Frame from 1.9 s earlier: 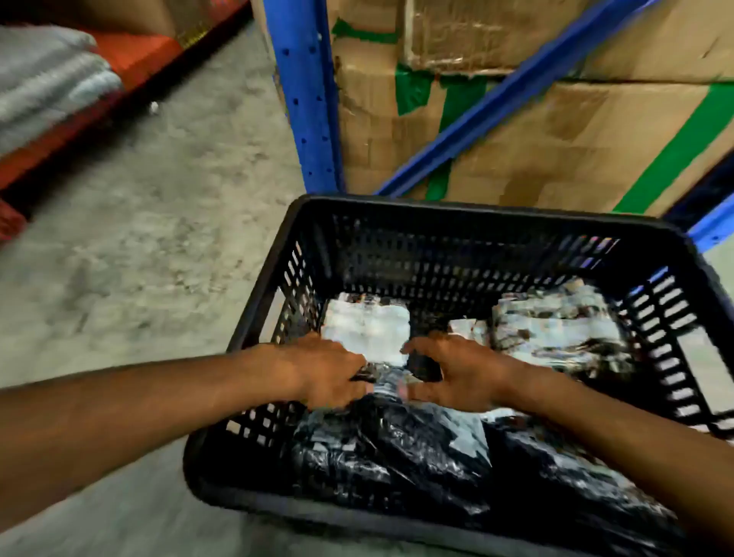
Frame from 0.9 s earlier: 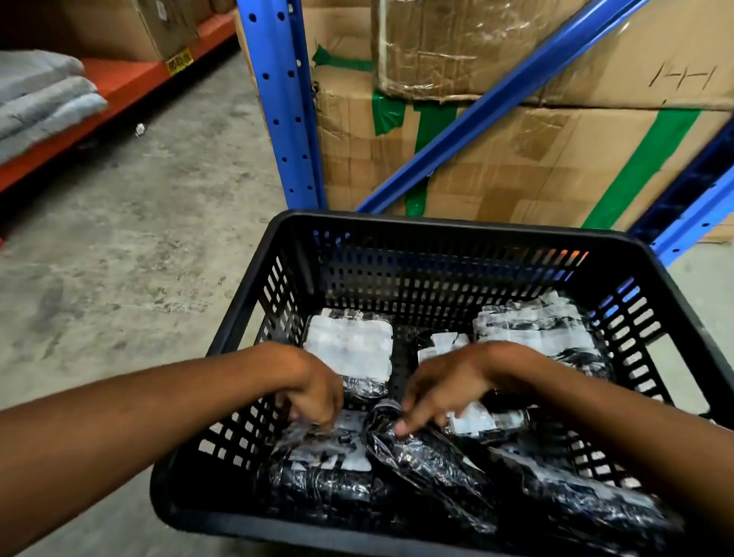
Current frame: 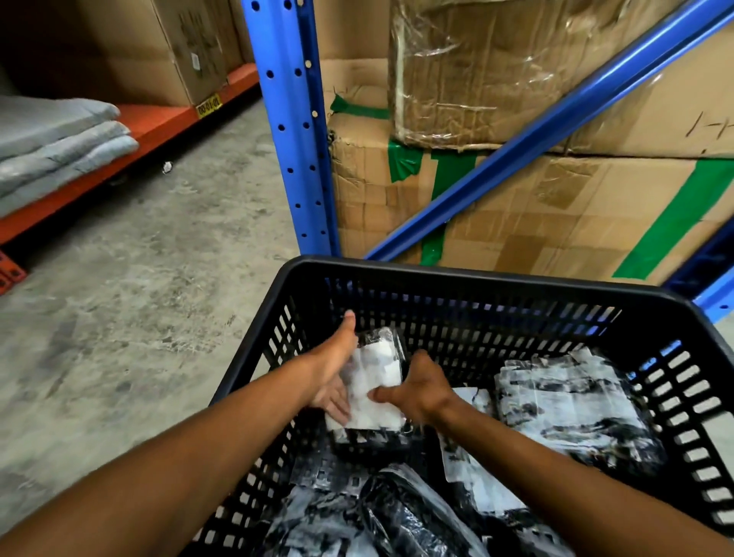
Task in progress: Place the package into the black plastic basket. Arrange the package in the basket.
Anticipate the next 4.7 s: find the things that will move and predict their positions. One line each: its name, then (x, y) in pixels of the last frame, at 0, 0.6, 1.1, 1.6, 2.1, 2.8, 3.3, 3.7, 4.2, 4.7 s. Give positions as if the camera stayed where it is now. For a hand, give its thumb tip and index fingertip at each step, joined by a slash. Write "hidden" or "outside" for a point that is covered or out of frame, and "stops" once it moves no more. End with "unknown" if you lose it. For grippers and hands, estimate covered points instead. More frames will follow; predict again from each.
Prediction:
small black package with white label: (369, 388) (390, 361) (383, 383) (365, 399) (367, 404) (352, 458) stops
black package with QR code label: (419, 518) (419, 518) (419, 518) (419, 518) (419, 518) (454, 517) (481, 458) (485, 373) (405, 347) (383, 372)
left hand: (352, 311)/(348, 358) (354, 356)/(372, 346) (348, 366)/(355, 364) (337, 388)/(334, 376) (340, 463)/(338, 376) (326, 443)/(356, 373) (350, 445)/(360, 388) (421, 322)/(423, 323) (378, 284)/(360, 255) (368, 336)/(355, 312)
right hand: (367, 391)/(405, 366) (445, 340)/(446, 332) (399, 363)/(403, 353) (374, 384)/(396, 394) (382, 417)/(397, 409) (421, 504)/(397, 435) (499, 406)/(466, 368) (532, 319)/(506, 323) (438, 353)/(452, 321) (414, 373)/(417, 358)

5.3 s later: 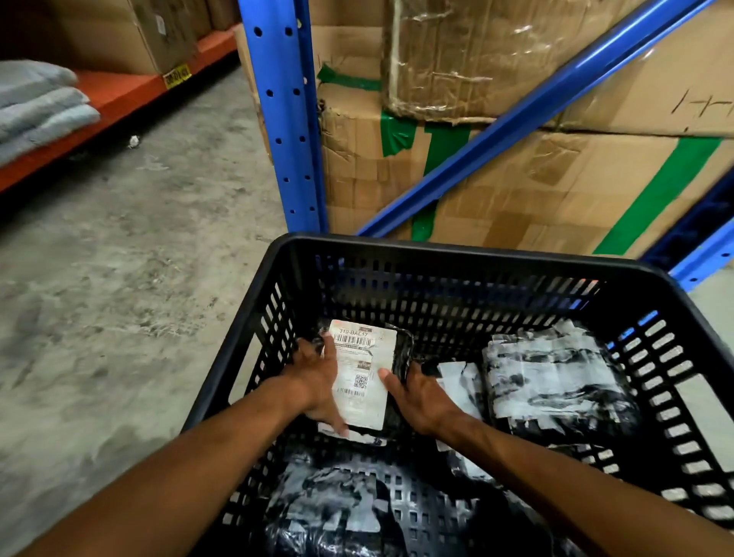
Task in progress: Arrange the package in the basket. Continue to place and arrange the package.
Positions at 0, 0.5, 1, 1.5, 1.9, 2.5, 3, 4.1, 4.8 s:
black package with QR code label: (364, 377) (365, 380) (354, 428) stops
black package with smudged label: (333, 509) (333, 509) (325, 516) (370, 455) (397, 371) (391, 331) (362, 349) (366, 356) (366, 356)
black package with white tape strips: (556, 382) (556, 382) (556, 382) (556, 382) (556, 382) (556, 382) (556, 382) (552, 396) (538, 383)
left hand: (349, 426)/(325, 328) (311, 424)/(341, 349) (303, 464)/(297, 475) (345, 441)/(353, 390) (381, 293)/(386, 275) (366, 283)/(363, 286) (347, 320)/(335, 317) (487, 361)/(482, 343) (498, 357)/(485, 366)
right hand: (381, 369)/(399, 370) (393, 416)/(408, 404) (395, 548)/(336, 490) (412, 410)/(400, 393) (456, 285)/(428, 276) (433, 287)/(438, 277) (385, 317)/(405, 327) (520, 349)/(545, 338) (559, 365)/(584, 337)

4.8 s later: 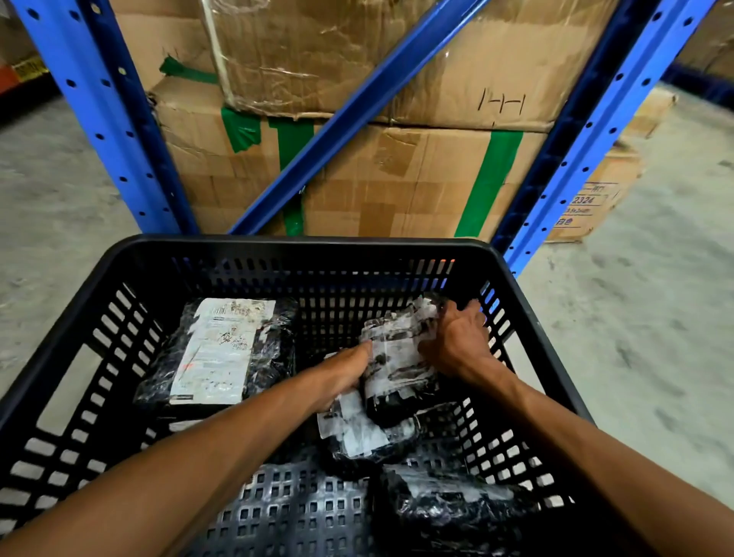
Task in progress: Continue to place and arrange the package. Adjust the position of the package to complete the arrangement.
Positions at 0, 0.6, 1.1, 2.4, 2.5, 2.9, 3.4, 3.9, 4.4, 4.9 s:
black package with white tape strips: (407, 357) (399, 365) (267, 523) (290, 514) (290, 514) (290, 514) (290, 514) (285, 517) (280, 510) (305, 452)
flat black package with white label: (364, 425) (354, 424) (364, 396) (367, 380) (387, 374) (366, 395) (380, 401) (382, 382) (387, 390) (384, 401)
left hand: (370, 338)/(366, 349) (329, 367)/(327, 351) (316, 364)/(345, 362) (353, 430)/(346, 419) (357, 432)/(350, 427) (353, 441)/(345, 437) (356, 440)/(347, 437) (335, 501)/(334, 435) (332, 495)/(330, 426) (326, 456)/(343, 389)
right hand: (423, 339)/(445, 311) (419, 372)/(404, 299) (305, 518)/(239, 455) (361, 376)/(389, 363) (380, 366)/(412, 333) (357, 435)/(372, 383) (376, 407)/(401, 389) (407, 381)/(416, 382) (392, 394)/(415, 409) (341, 336)/(378, 408)

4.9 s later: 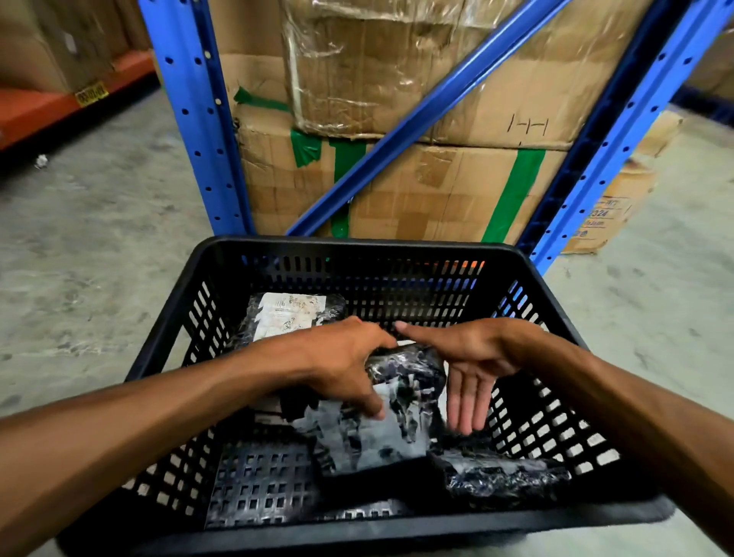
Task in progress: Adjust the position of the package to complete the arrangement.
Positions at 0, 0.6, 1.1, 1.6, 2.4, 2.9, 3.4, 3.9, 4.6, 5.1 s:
black package with white tape strips: (373, 411) (400, 251) (393, 281) (442, 304) (427, 366) (428, 367) (421, 365) (430, 392) stops
black package with barcode label: (499, 477) (499, 477) (499, 477) (499, 477) (499, 477) (499, 477) (499, 477) (497, 475) (454, 371) (438, 295)
left hand: (391, 413)/(399, 363) (351, 219)/(350, 239) (391, 267)/(406, 220) (404, 285)/(380, 291) (410, 367)/(369, 330) (413, 369)/(377, 341) (403, 371)/(374, 333) (426, 494)/(474, 439) (431, 324)/(436, 308) (385, 220)/(405, 242)
right hand: (397, 318)/(423, 387) (443, 259)/(460, 192) (449, 254)/(450, 185) (458, 291)/(457, 293) (441, 354)/(461, 351) (422, 352)/(440, 363) (420, 349)/(446, 359) (502, 453)/(487, 417) (480, 364)/(473, 351) (463, 253)/(462, 237)

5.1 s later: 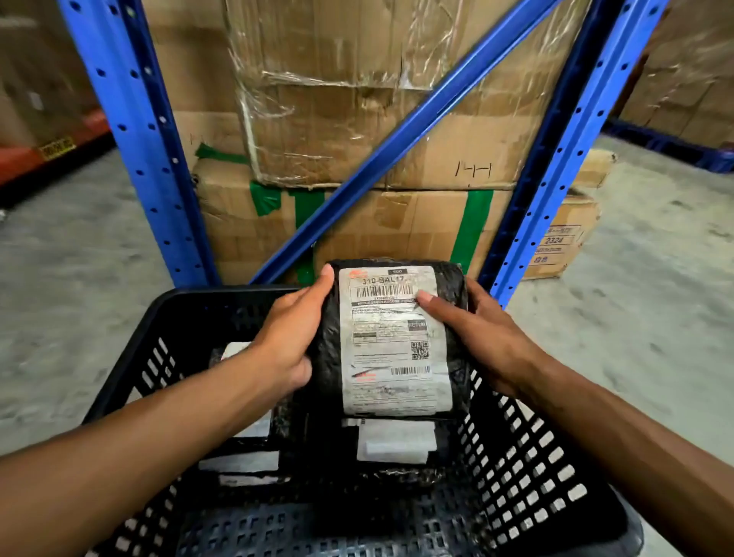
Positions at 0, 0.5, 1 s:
black package with barcode label: (392, 341) (402, 356) (397, 385)
left hand: (340, 269)/(362, 288) (372, 328)/(365, 335) (373, 365)/(336, 365)
right hand: (416, 297)/(417, 279) (406, 324)/(407, 332) (408, 355)/(429, 362)

